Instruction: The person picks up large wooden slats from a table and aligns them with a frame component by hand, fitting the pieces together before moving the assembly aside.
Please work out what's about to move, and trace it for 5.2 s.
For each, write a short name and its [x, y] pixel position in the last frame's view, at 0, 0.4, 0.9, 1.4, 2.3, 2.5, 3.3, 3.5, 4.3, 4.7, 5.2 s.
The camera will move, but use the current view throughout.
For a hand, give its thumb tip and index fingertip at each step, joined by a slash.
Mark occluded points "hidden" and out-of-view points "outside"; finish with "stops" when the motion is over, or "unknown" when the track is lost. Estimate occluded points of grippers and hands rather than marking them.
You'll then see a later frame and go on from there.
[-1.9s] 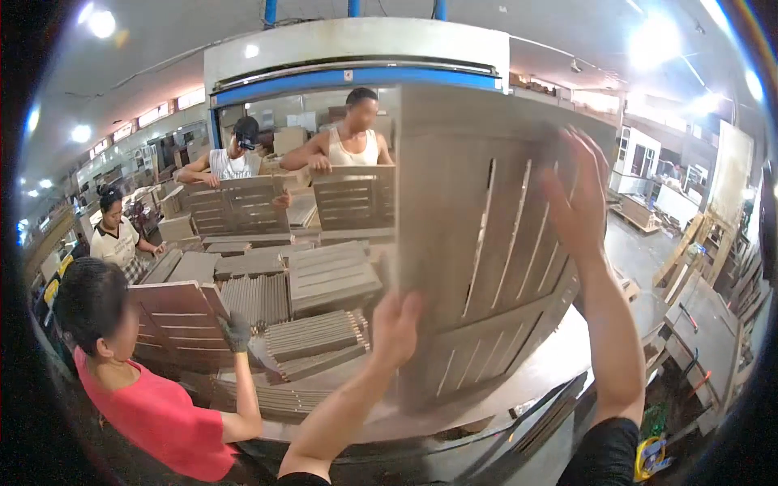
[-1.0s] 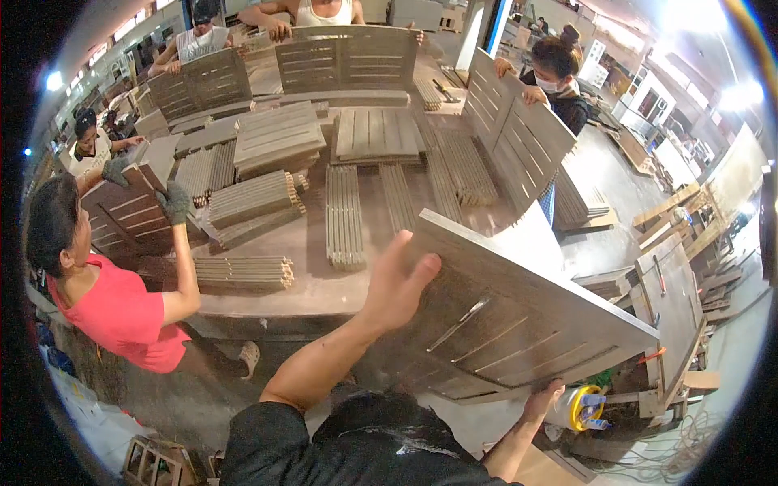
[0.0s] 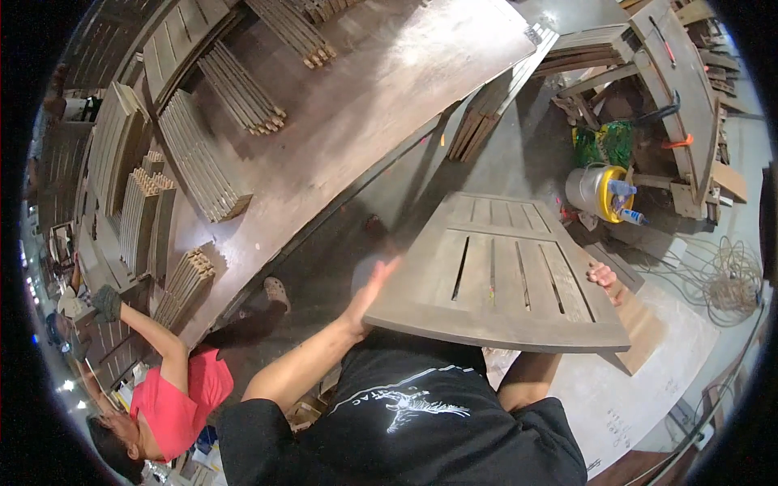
assembled slotted wooden door: [498, 270] [533, 226] [525, 158] [508, 110] [508, 110] [508, 110] hidden hidden hidden hidden hidden
wide bundle of short wooden rails: [202, 156] [202, 156] [202, 156] [202, 156] [202, 156] [202, 156] [197, 147] [215, 182] [224, 230] [245, 251] [250, 191]
narrow bundle of short wooden rails: [243, 89] [243, 89] [243, 89] [243, 89] [243, 89] [243, 89] [243, 89] [243, 89] [238, 102] [222, 135] [203, 111]
left hand: [378, 262]/[402, 259] [477, 238]/[450, 245] [512, 164]/[509, 182] [475, 149]/[476, 162] [355, 252]/[372, 253] [330, 266]/[347, 271] [233, 155]/[189, 164] [254, 202]/[207, 197] [260, 251]/[212, 236] [277, 279]/[234, 250] [282, 222]/[244, 178]
right hand: [600, 282]/[578, 286] [621, 194]/[607, 200] [591, 107]/[573, 109] [579, 96]/[562, 99] [400, 161]/[406, 165] [324, 178]/[328, 176] [269, 175]/[273, 172] [279, 130]/[280, 124] [260, 122]/[244, 78] [245, 129]/[212, 113] [225, 61]/[209, 37]

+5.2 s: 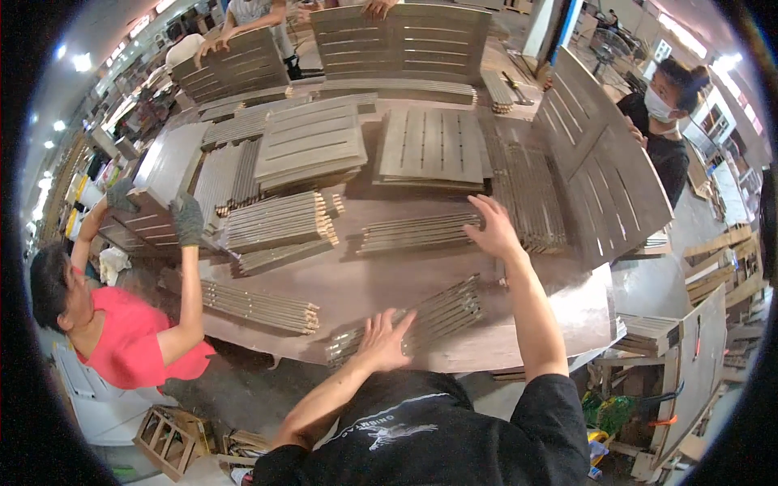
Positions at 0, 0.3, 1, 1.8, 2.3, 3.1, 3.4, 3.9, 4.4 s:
wide bundle of short wooden rails: [407, 322] [415, 287] [392, 277] stops
long grooved wooden stile: hidden hidden hidden [224, 312] [370, 332] [600, 256] [577, 301] [489, 315] [429, 260]
short wooden end rail: hidden hidden hidden hidden hidden [387, 297] [406, 304] [404, 324] [416, 322]
left hand: [410, 359]/[411, 310] [403, 314]/[426, 268] [381, 299]/[395, 270] [283, 336]/[282, 326] [492, 364]/[503, 347] [352, 299]/[351, 298] [363, 313]/[366, 304] [373, 329]/[373, 317] [373, 330]/[371, 320]
right hand: [470, 227]/[474, 197] [531, 291]/[541, 279] [466, 325]/[467, 320] [382, 341]/[385, 334] [341, 363]/[331, 331] [482, 315]/[475, 290] [506, 323]/[504, 300] [580, 314]/[539, 281] [438, 258]/[428, 247]

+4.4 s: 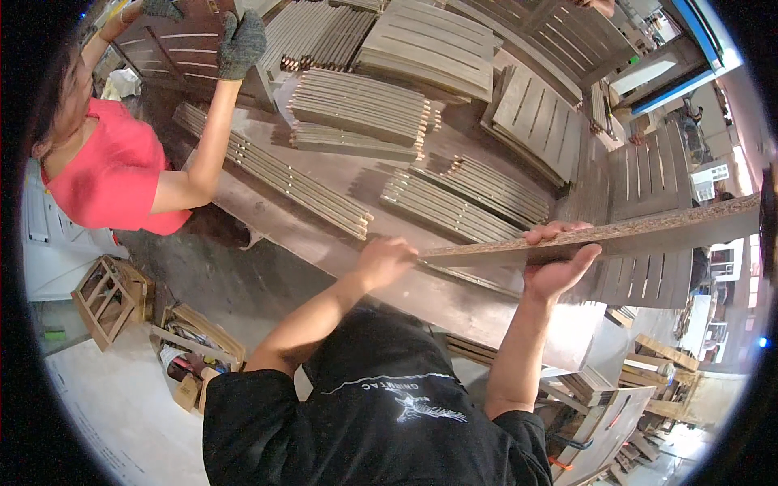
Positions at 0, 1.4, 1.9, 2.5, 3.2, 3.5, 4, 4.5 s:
long grooved wooden stile: [577, 243] [547, 262] [562, 266] [581, 435] [558, 382] [502, 334] [516, 295] [476, 281]
short wooden end rail: [462, 275] [466, 279] [456, 270] [517, 256] [521, 144] [412, 211] [393, 235] [394, 240]
left hand: [413, 264]/[415, 252] [472, 285]/[464, 267] [462, 281]/[453, 266] [497, 296]/[500, 318] [482, 292]/[479, 286] [430, 277]/[426, 258] [428, 254]/[415, 242] [430, 253]/[421, 244]
right hand: [600, 250]/[571, 228] [557, 282]/[537, 253] [531, 270]/[513, 249] [630, 481]/[676, 430] [586, 407]/[596, 384] [546, 342]/[543, 328] [550, 190]/[562, 180] [440, 97]/[444, 61]

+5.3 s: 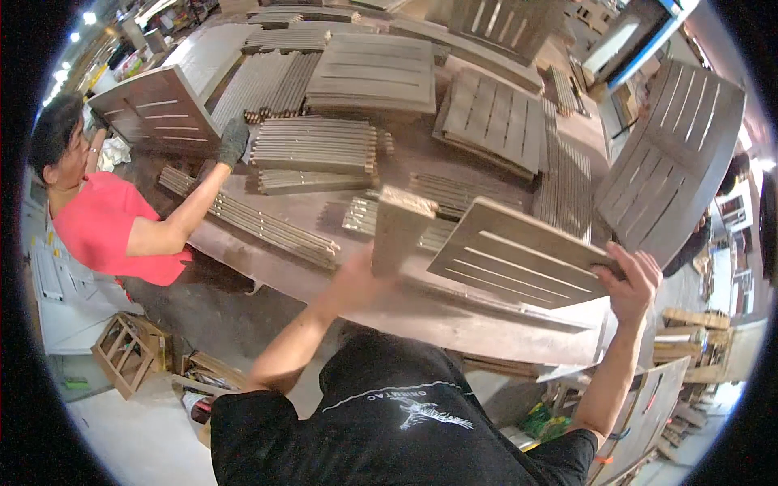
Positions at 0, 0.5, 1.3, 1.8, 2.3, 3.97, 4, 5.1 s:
long grooved wooden stile: [486, 304] [486, 312] [486, 310] [476, 311] [487, 307] [511, 301] [512, 300] hidden
short wooden end rail: [397, 231] [387, 229] [376, 244] [358, 250] [348, 244] [311, 256] [311, 255] [319, 261]
large slotted wooden panel: [523, 255] [510, 296] [513, 298] [515, 297] [486, 293] [455, 298] [456, 296] [458, 308]
short wooden middle rail: hidden hidden hidden hidden hidden [458, 217] [458, 217] [461, 182]
left hand: [403, 280]/[397, 254] [384, 282]/[392, 262] [386, 282]/[392, 271] [375, 282]/[381, 268] [390, 274]/[383, 256] [349, 244]/[312, 215] [350, 242]/[314, 214] [358, 248]/[324, 225]
right hand: [592, 272]/[615, 245] [566, 308]/[586, 292] [563, 313]/[583, 297] [587, 306]/[580, 308] [556, 302]/[556, 305] [511, 240]/[516, 230] [510, 241]/[515, 231] [506, 197]/[508, 194]

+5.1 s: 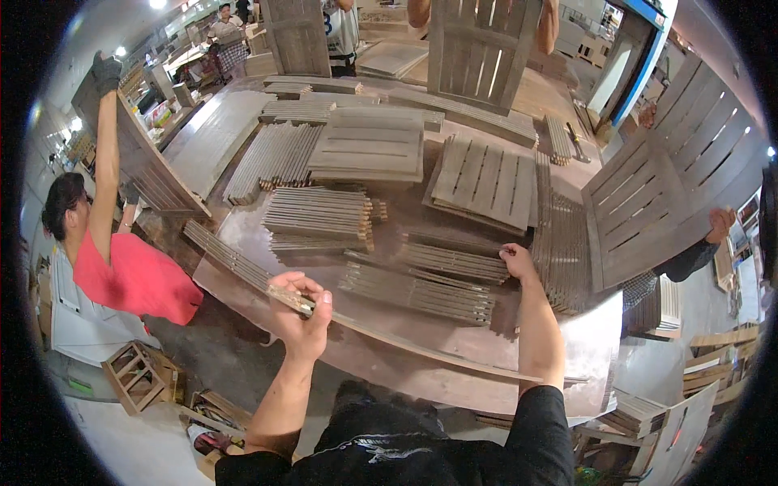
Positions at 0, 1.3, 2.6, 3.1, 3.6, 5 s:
long grooved wooden stile: hidden [468, 359] [478, 358] [479, 343] [491, 359] [519, 374]
short wooden end rail: [295, 303] [302, 268] [313, 254] [296, 277] [292, 286] [352, 307]
large slotted wooden panel: [419, 352] [428, 330] [427, 317] [418, 331] [413, 341] [460, 343]
short wooden middle rail: [456, 241] [542, 360] [523, 350] [510, 365] [512, 371] [535, 360]
small slotted wooden panel: [484, 182] [484, 182] [484, 182] [484, 182] [488, 178] [602, 375]
left hand: [326, 295]/[301, 275] [323, 259]/[309, 243] [333, 242]/[314, 228] [317, 268]/[296, 250] [306, 275]/[288, 259] [488, 350]/[483, 322]
right hand: [500, 252]/[503, 249] [604, 355]/[592, 339] [492, 367]/[499, 355] [511, 356]/[507, 351] [513, 213]/[533, 207] [624, 379]/[649, 362]

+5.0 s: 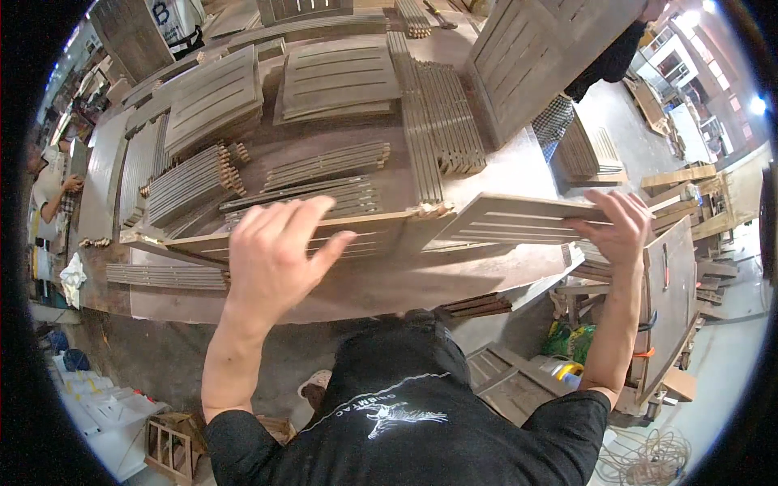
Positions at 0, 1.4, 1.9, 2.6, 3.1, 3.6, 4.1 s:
long grooved wooden stile: [407, 254] [459, 235] [431, 242] [387, 251] [395, 246] [393, 238] [386, 255]
short wooden end rail: [170, 250] [220, 240] [191, 242] [160, 258] [157, 253] [155, 258] [181, 297]
large slotted wooden panel: [310, 242] [287, 239] [288, 247] [286, 254] [291, 252] [287, 253] [295, 292]
short wooden middle rail: [419, 230] [429, 226] [418, 232] [390, 238] [419, 238] [412, 242] [425, 276]
small slotted wooden panel: [523, 221] [535, 211] [526, 220] [524, 233] [522, 227] [518, 224] [536, 257]
left hand: [350, 238]/[326, 207] [406, 240]/[397, 220] [404, 243]/[398, 222] [142, 283]/[105, 283] [146, 270]/[168, 250] [145, 272]/[168, 256] [168, 296]/[138, 280]
right hand: [569, 223]/[592, 193] [605, 200]/[598, 188] [585, 214]/[587, 211] [592, 220]/[577, 219] [589, 222]/[573, 218] [588, 227]/[570, 217] [664, 110]/[647, 101]

